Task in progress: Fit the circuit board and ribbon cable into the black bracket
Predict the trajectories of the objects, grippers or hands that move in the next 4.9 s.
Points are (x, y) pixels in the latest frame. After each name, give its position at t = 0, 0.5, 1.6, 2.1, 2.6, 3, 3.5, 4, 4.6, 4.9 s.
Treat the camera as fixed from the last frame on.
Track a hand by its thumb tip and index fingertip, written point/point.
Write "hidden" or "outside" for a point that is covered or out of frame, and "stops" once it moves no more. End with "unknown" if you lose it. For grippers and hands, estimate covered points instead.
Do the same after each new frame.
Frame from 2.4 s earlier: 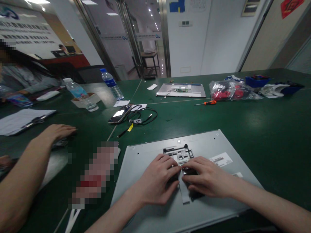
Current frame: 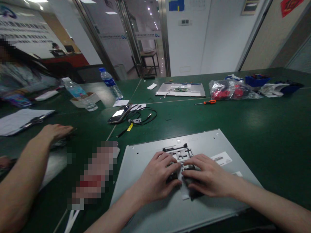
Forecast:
white flat ribbon cable: (184, 188) (184, 191) (183, 190) (184, 190) (183, 188) (183, 188) (182, 189) (180, 176) (181, 176) (184, 190)
right hand: (190, 185)/(182, 176) (188, 193)/(180, 184) (188, 192)/(181, 180) (189, 190)/(180, 179) (190, 174)/(186, 168) (191, 173)/(189, 168) (189, 188)/(179, 181) (187, 192)/(180, 186) (187, 192)/(181, 186) (188, 192)/(183, 188)

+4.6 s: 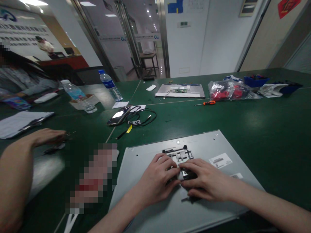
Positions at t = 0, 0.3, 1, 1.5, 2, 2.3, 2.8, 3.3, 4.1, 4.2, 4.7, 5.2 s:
white flat ribbon cable: (181, 179) (184, 193) (184, 192) (184, 192) (184, 191) (184, 192) (183, 192) (183, 184) (183, 186) (184, 187) (183, 187) (180, 178)
right hand: (188, 194)/(182, 189) (188, 194)/(184, 190) (189, 192)/(180, 182) (189, 191)/(180, 182) (189, 190)/(180, 182) (189, 190)/(181, 185) (190, 190)/(178, 184) (189, 192)/(183, 187) (186, 221)/(189, 210) (186, 222)/(191, 212) (186, 217)/(188, 207) (186, 192)/(183, 186)

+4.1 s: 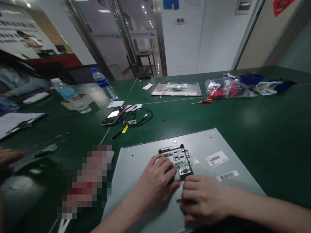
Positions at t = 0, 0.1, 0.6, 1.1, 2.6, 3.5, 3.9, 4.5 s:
white flat ribbon cable: (180, 186) (181, 187) (180, 188) (177, 178) (180, 192) (182, 190) (181, 190) (181, 193)
right hand: (182, 222)/(186, 210) (183, 222)/(187, 212) (183, 218)/(185, 207) (182, 192)/(179, 186) (183, 194)/(179, 188) (187, 175)/(181, 169) (184, 184)/(179, 184) (184, 188)/(178, 185)

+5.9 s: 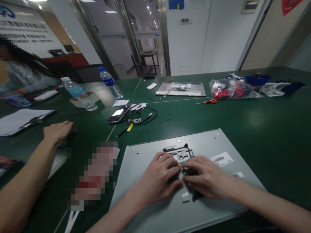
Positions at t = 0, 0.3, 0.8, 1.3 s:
right hand: (189, 184)/(183, 182) (199, 159)/(197, 157) (201, 162)/(198, 162) (202, 158)/(200, 160)

